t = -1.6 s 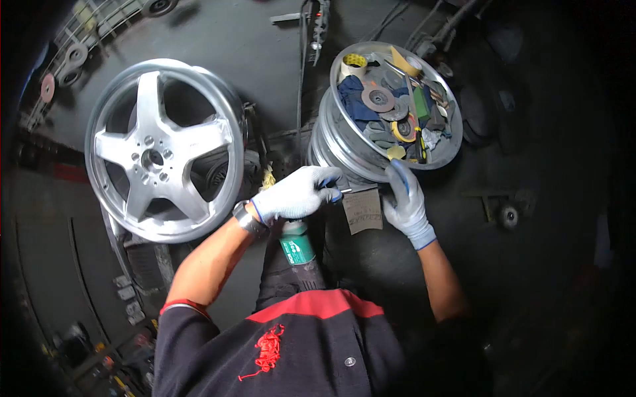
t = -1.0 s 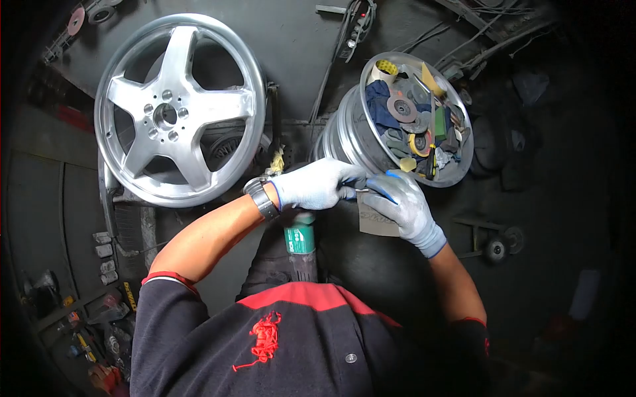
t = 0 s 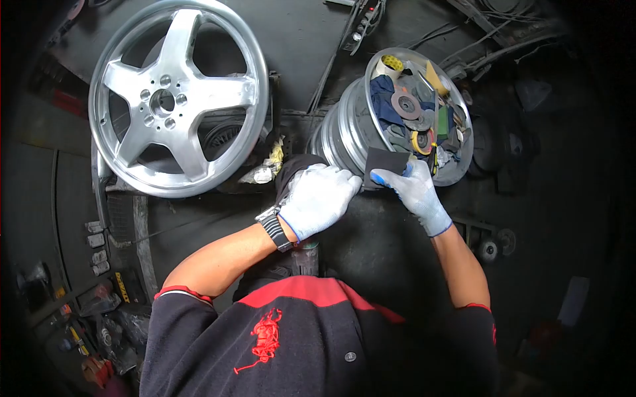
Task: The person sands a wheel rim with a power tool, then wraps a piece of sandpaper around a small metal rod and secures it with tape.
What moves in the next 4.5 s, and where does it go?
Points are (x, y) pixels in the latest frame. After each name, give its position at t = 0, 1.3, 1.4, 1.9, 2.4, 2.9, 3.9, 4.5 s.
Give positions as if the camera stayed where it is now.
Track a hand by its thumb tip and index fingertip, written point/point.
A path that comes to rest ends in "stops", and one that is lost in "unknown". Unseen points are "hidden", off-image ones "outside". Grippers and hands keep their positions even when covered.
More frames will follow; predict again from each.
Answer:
green angle grinder with metal rod: (304, 248) (305, 237) (305, 237) (305, 237) (305, 235) (303, 233) (306, 239) (302, 234)
piece of gray sandpaper: (386, 167) (375, 186) (372, 186) (378, 189) (378, 211) (376, 208) (382, 188) (373, 198)
left hand: (344, 192)/(353, 180) (351, 187)/(363, 179) (351, 187)/(361, 179) (358, 190)/(365, 179) (361, 192)/(367, 179) (358, 190)/(361, 179) (339, 195)/(362, 178) (359, 190)/(362, 180)
right hand: (376, 172)/(376, 161) (381, 195)/(381, 178) (380, 193)/(380, 179) (381, 196)/(380, 183) (385, 193)/(381, 185) (391, 212)/(376, 199) (382, 174)/(377, 179) (380, 197)/(381, 182)

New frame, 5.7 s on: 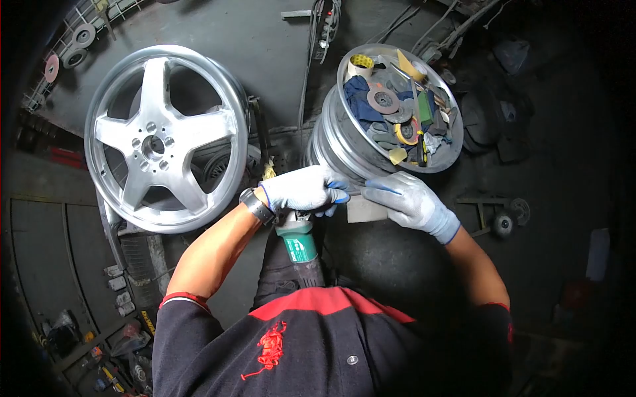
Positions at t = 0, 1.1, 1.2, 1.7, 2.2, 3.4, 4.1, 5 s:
green angle grinder with metal rod: (299, 245) (305, 255) (304, 253) (300, 246) (304, 251) (306, 246) (313, 250) (310, 244)
piece of gray sandpaper: (365, 206) (367, 192) (368, 191) (356, 195) (354, 190) (365, 193) (367, 190) (369, 185)
thin yellow masking tape roll: (406, 132) (406, 132) (406, 132) (406, 132) (406, 132) (406, 132) (406, 132) (421, 119)
left hand: (348, 194)/(334, 205) (326, 205)/(350, 182) (327, 203)/(350, 180) (344, 198)/(347, 194) (332, 202)/(340, 174) (349, 198)/(352, 184) (345, 202)/(351, 183) (340, 195)/(349, 178)
right hand: (389, 202)/(369, 186) (373, 174)/(364, 173) (381, 170)/(371, 162) (369, 204)/(364, 186) (366, 178)/(363, 184) (370, 195)/(369, 182) (362, 194)/(364, 187) (419, 125)/(418, 126)

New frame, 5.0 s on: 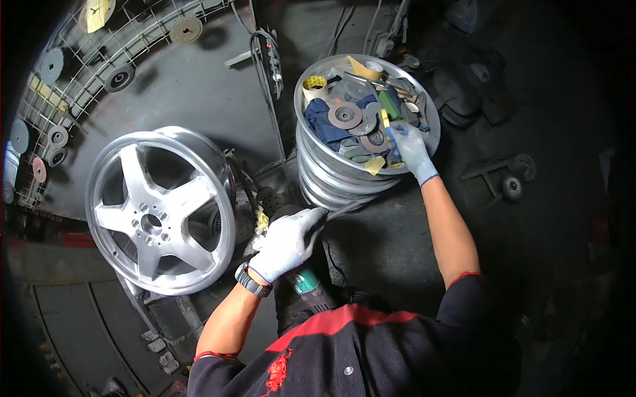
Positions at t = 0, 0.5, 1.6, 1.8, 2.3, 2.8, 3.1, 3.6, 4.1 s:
green angle grinder with metal rod: (303, 280) (304, 283) (304, 287) (304, 287) (304, 287) (305, 294) (307, 294) stops
piece of gray sandpaper: (344, 209) (342, 214) (340, 218) (343, 215) (343, 213) (341, 222) (343, 224) (347, 218) (347, 215)
thin yellow masking tape roll: (386, 120) (342, 173) (305, 203) (307, 198) (324, 183) (323, 200) (323, 202) (322, 196) (325, 201)
left hand: (319, 228)/(323, 209) (318, 232)/(320, 214) (319, 234)/(320, 216) (320, 234)/(323, 216) (318, 230)/(322, 214) (326, 234)/(321, 217) (334, 234)/(323, 220) (334, 226)/(323, 224) (330, 227)/(319, 224)
right hand: (386, 127)/(385, 128) (355, 186)/(348, 176) (325, 193)/(324, 183) (330, 163)/(323, 168) (331, 188)/(329, 182) (334, 214)/(334, 206) (335, 217)/(334, 210) (329, 204)/(333, 198) (330, 207)/(335, 206)

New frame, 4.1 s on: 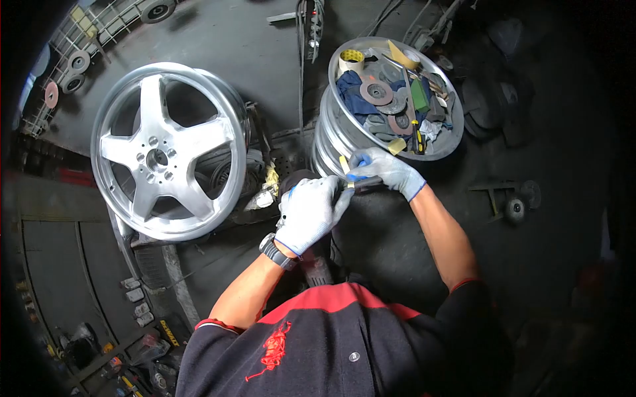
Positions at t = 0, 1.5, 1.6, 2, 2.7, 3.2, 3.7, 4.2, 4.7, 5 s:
thin yellow masking tape roll: (345, 166) (362, 222) (364, 223) (368, 231) (352, 193) (356, 211) (358, 219) (358, 215) stops
left hand: (348, 191)/(337, 186) (349, 187)/(345, 177) (346, 187)/(343, 178) (341, 191)/(342, 185) (337, 199)/(337, 190) (340, 197)/(339, 190) (331, 198)/(332, 189) (330, 201)/(325, 191) (329, 192)/(328, 179) (325, 198)/(325, 190)
right hand: (348, 173)/(353, 174) (358, 206)/(354, 204) (360, 207)/(355, 204) (362, 207)/(360, 201) (357, 191)/(347, 178) (353, 205)/(352, 205) (358, 208)/(352, 204) (357, 206)/(351, 199) (353, 206)/(350, 194) (349, 213)/(348, 199)

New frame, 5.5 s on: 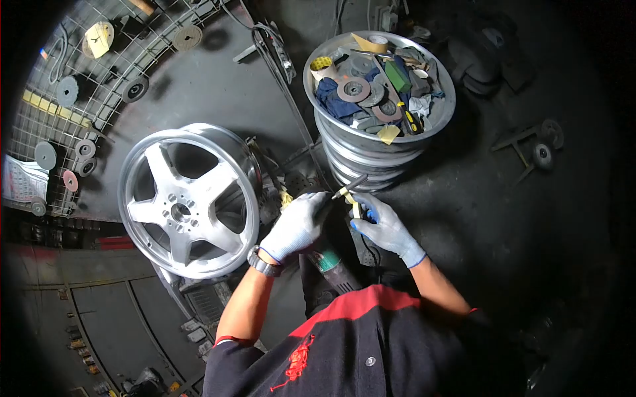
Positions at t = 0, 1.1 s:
right hand: (352, 222)/(351, 199) (355, 238)/(349, 202)

